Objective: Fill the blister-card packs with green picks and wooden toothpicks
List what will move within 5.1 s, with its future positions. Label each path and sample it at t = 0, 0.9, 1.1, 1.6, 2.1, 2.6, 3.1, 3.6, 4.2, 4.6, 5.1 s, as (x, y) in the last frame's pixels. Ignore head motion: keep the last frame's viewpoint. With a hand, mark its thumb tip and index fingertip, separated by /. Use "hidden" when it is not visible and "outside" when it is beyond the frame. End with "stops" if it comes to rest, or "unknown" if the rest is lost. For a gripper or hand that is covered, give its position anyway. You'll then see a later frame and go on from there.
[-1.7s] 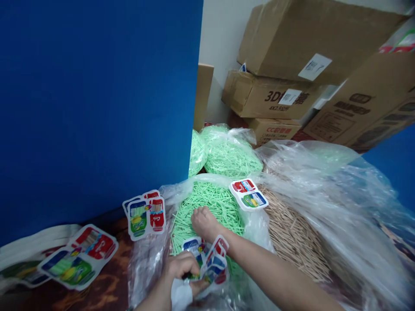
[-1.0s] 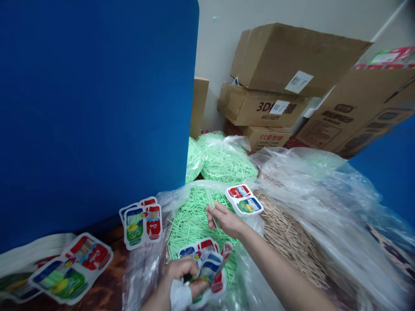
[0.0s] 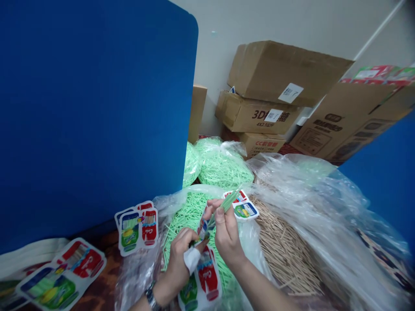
red and green printed pack: (203, 231) (204, 225) (201, 220) (188, 222) (192, 229) (203, 238) (204, 239) (202, 239) (200, 233) (195, 236) (161, 245)
bunch of green picks: (227, 204) (207, 218) hidden hidden hidden hidden hidden hidden hidden hidden hidden
green pick: hidden hidden hidden hidden (218, 214) (218, 213) (216, 215) (208, 218) hidden hidden hidden
left hand: (203, 239)/(197, 250) (203, 231)/(200, 238) (197, 228)/(191, 238) (182, 231)/(180, 234) (185, 237)/(184, 241) (192, 246)/(190, 251) (193, 247)/(191, 252) (195, 244)/(191, 251) (188, 234)/(193, 238) (191, 236)/(190, 230) (157, 246)/(159, 244)
right hand: (219, 209)/(211, 209) (213, 214)/(205, 198) (216, 207)/(210, 192) (218, 231)/(211, 226) (220, 216)/(216, 211) (224, 208)/(223, 200) (223, 208)/(222, 200) (213, 220)/(211, 213) (215, 225)/(211, 225) (209, 228)/(207, 226) (202, 244)/(196, 235)

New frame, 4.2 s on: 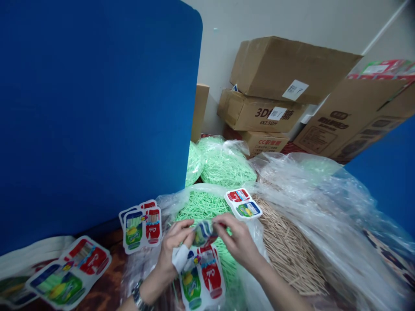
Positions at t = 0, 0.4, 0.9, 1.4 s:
red and green printed pack: (204, 233) (199, 236) (161, 246) (138, 230)
left hand: (191, 234)/(197, 238) (195, 236)/(193, 230) (160, 246)/(162, 243) (138, 231)/(127, 220)
right hand: (218, 225)/(215, 225) (212, 228)/(210, 226) (205, 244)/(199, 235) (211, 244)/(206, 243)

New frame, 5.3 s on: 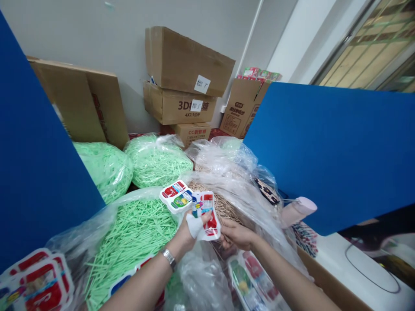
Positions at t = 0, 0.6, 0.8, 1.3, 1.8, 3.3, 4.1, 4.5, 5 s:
red and green printed pack: (205, 215) (180, 248) (181, 243) (177, 240) (167, 252) (149, 287) (162, 281) (157, 279) (152, 273)
bunch of wooden toothpicks: (222, 226) (213, 206) (208, 208) (178, 230) hidden hidden hidden hidden hidden
left hand: (211, 214)/(209, 212) (186, 256)/(183, 257) (184, 255)/(182, 253) (179, 252)/(179, 248) (164, 253)/(161, 251) (125, 304)/outside (145, 305)/outside (139, 302)/outside (136, 299)/outside
right hand: (217, 226)/(216, 231) (209, 208)/(203, 207) (201, 213)/(195, 213) (181, 233)/(179, 214) (171, 238)/(165, 229) (146, 245)/(139, 248) (172, 219)/(166, 216) (161, 217)/(161, 217) (158, 205)/(161, 206)

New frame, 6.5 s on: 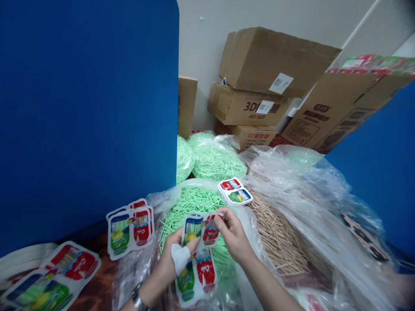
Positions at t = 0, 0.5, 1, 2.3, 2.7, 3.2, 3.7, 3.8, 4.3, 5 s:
red and green printed pack: (200, 232) (175, 227) (180, 229) (182, 234) (187, 237) (190, 241) (193, 241) (194, 242) (195, 241) (191, 244)
green pick: hidden hidden hidden hidden hidden (211, 208) (212, 215) (210, 217) (206, 219) hidden
left hand: (200, 239)/(200, 234) (179, 235)/(177, 232) (183, 237)/(181, 235) (184, 241)/(185, 236) (190, 246)/(189, 246) (194, 248)/(190, 251) unknown
right hand: (216, 218)/(214, 218) (222, 215)/(219, 217) (215, 217)/(218, 220) (211, 211)/(209, 212) (212, 213)/(209, 213) (213, 206)/(210, 206) (216, 215)/(218, 201) (214, 217)/(215, 204) (209, 216)/(212, 205) (207, 242)/(203, 234)

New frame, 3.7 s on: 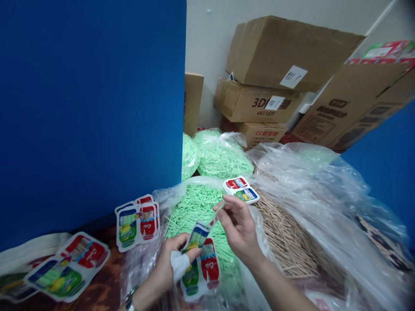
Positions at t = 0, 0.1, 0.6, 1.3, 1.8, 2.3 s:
right hand: (222, 213)/(223, 199) (219, 215)/(220, 202) (214, 214)/(217, 203) (211, 239)/(208, 231) (208, 246)/(203, 236) (205, 244)/(200, 239)

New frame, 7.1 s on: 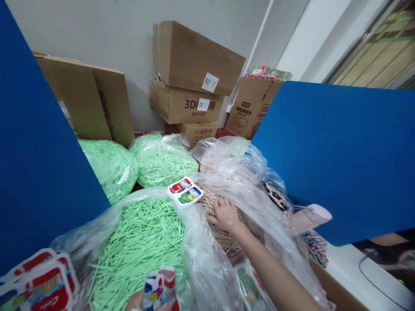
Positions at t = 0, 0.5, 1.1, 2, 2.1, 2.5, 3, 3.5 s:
red and green printed pack: hidden hidden (171, 281) (203, 234) (199, 238) (184, 256) (175, 267) (166, 277)
bunch of wooden toothpicks: hidden hidden (226, 219) (229, 224) (229, 219) (219, 213) (233, 220) hidden
right hand: (211, 217)/(216, 207) (216, 212)/(214, 212) (221, 218)/(223, 226) (223, 220)/(224, 228) (223, 217)/(226, 224) (218, 211)/(212, 213) (228, 221)/(227, 224) (214, 219)/(211, 222)

